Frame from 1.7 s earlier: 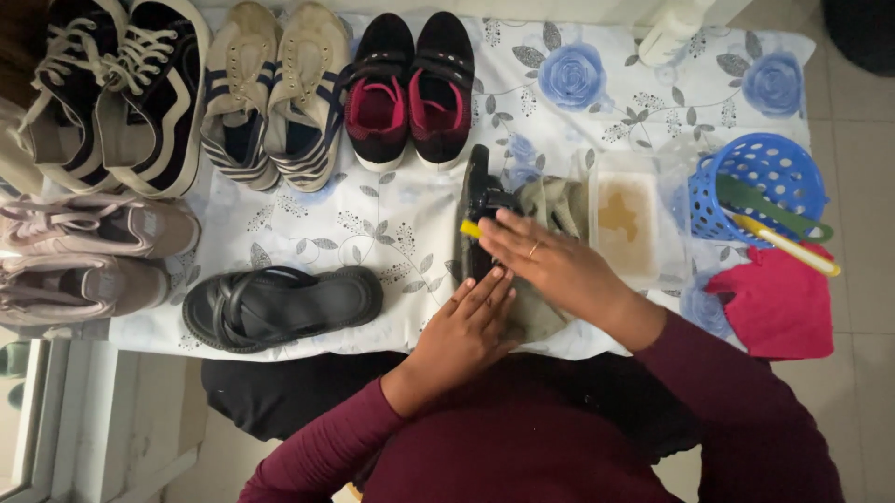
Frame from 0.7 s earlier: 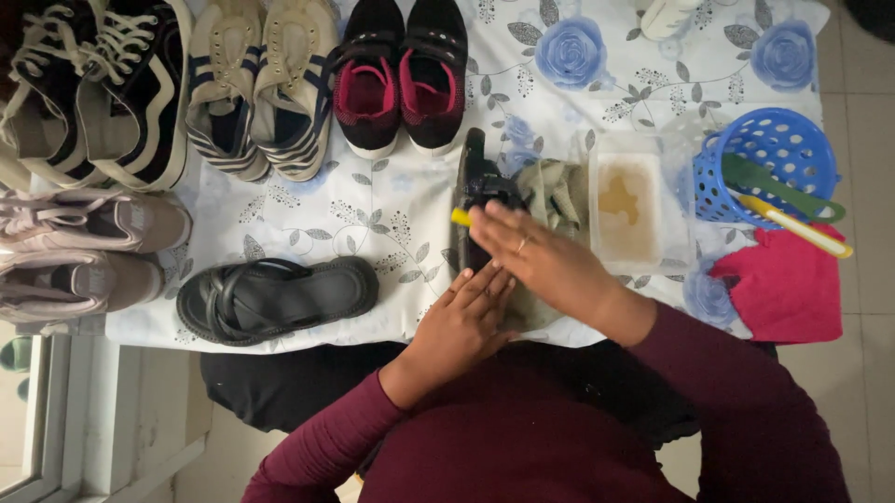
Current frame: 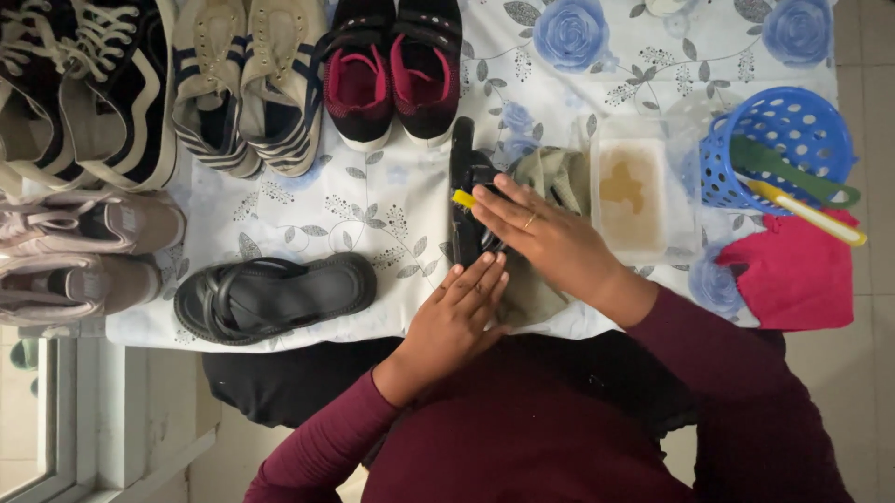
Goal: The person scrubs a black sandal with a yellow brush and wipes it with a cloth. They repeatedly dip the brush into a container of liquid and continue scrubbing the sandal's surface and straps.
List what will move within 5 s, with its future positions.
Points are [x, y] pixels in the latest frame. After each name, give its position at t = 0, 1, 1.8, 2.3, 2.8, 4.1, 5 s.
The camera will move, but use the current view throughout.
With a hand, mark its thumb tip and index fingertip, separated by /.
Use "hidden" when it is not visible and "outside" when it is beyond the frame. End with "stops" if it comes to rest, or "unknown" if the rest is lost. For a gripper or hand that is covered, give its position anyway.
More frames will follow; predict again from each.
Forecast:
yellow brush: [466, 200] [464, 194] [460, 238] [467, 224] [464, 228] [455, 253] [469, 273]
left hand: [511, 326]/[509, 275] [514, 326]/[512, 276] [515, 327]/[509, 281] [516, 329]/[513, 278] [515, 354]/[505, 301] [510, 356]/[500, 308] [504, 357]/[500, 315]
right hand: [510, 225]/[476, 207] [510, 232]/[478, 205] [507, 257]/[476, 247] [513, 244]/[482, 232] [517, 244]/[478, 233] [509, 265]/[469, 262] [521, 288]/[482, 282]

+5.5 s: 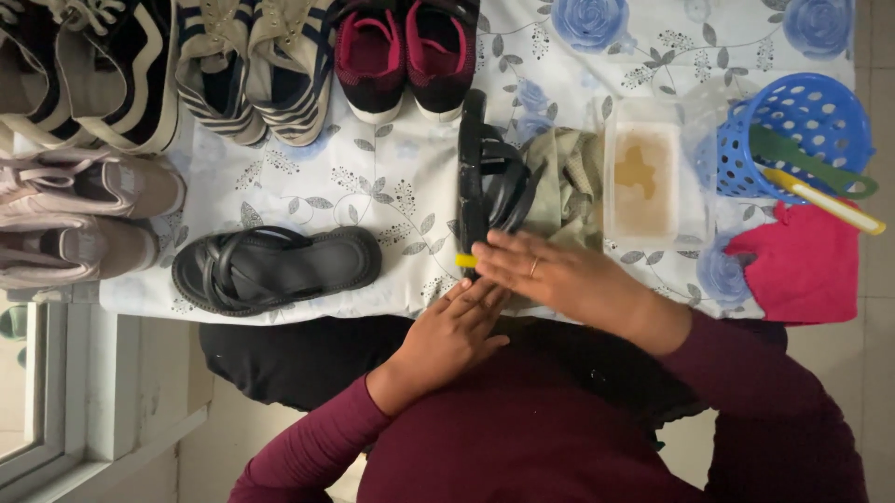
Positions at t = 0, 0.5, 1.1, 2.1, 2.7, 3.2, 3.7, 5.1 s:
yellow brush: [467, 261] [465, 219] [468, 262] [474, 270] [471, 301] [469, 269] [467, 289] [487, 320]
left hand: [512, 338]/[505, 296] [515, 341]/[513, 299] [478, 312]/[494, 213] [465, 320]/[488, 222] [464, 322]/[489, 221] [473, 326]/[490, 223] [470, 328]/[489, 224] [472, 340]/[493, 226]
right hand: [527, 274]/[481, 265] [523, 236]/[482, 224] [515, 283]/[486, 272] [525, 277]/[490, 272] [522, 303]/[486, 302] [523, 279]/[490, 271] [528, 312]/[487, 293] [526, 324]/[498, 320]

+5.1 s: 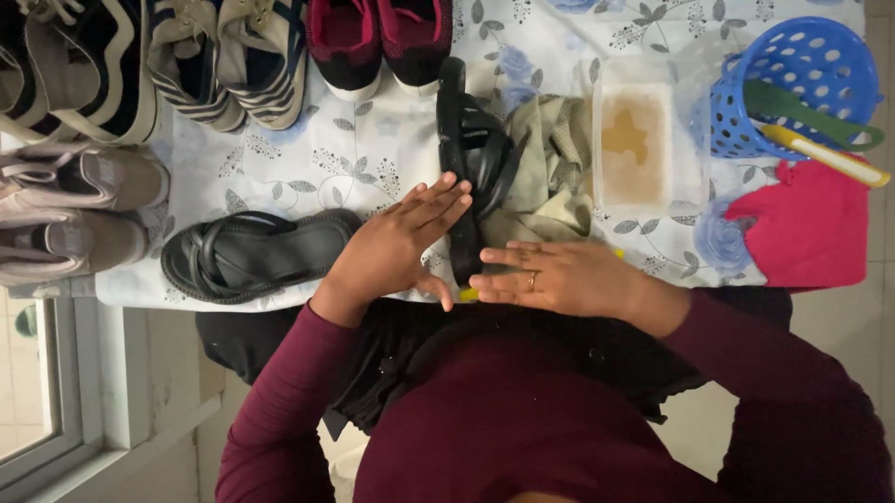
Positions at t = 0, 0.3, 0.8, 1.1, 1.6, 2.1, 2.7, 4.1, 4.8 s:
yellow brush: [471, 295] [455, 252] [460, 272] [469, 302] [466, 301] [465, 305] [463, 300] [455, 265] [452, 276]
right hand: [512, 298]/[481, 294] [518, 251]/[470, 254] [513, 274]/[475, 273] [510, 310]/[476, 301] [499, 311]/[474, 299] [494, 309]/[470, 300] [494, 305]/[469, 297] [495, 284]/[468, 268] [490, 291]/[460, 274]

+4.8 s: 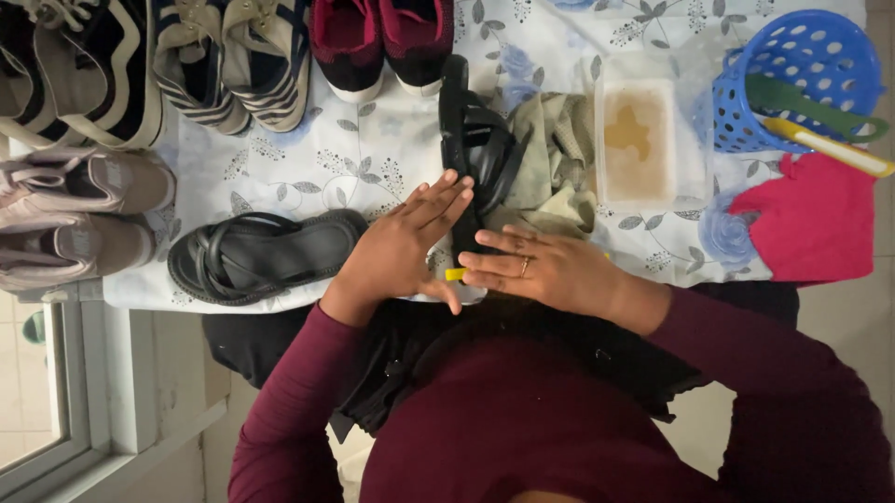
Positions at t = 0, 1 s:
yellow brush: [457, 274] [624, 143]
left hand: [462, 323]/[473, 193] [511, 273]/[491, 182]
right hand: [495, 289]/[466, 271] [638, 186]/[632, 158]

